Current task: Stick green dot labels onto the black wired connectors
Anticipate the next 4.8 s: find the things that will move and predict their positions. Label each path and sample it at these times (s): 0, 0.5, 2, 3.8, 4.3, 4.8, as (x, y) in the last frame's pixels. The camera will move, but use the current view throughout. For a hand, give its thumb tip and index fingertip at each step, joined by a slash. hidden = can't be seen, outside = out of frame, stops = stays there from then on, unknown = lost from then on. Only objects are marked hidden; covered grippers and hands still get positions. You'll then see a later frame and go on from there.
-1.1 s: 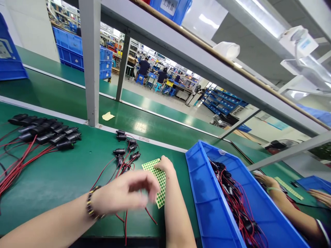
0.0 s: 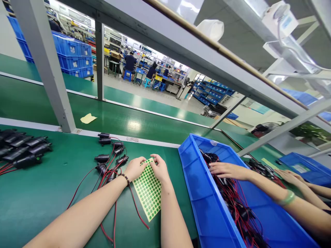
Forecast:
black connector with red wires: (104, 136) (104, 136) (105, 134) hidden hidden (107, 172)
left hand: (147, 163)/(146, 163) (146, 162)/(147, 165) (109, 137)/(107, 127) unknown

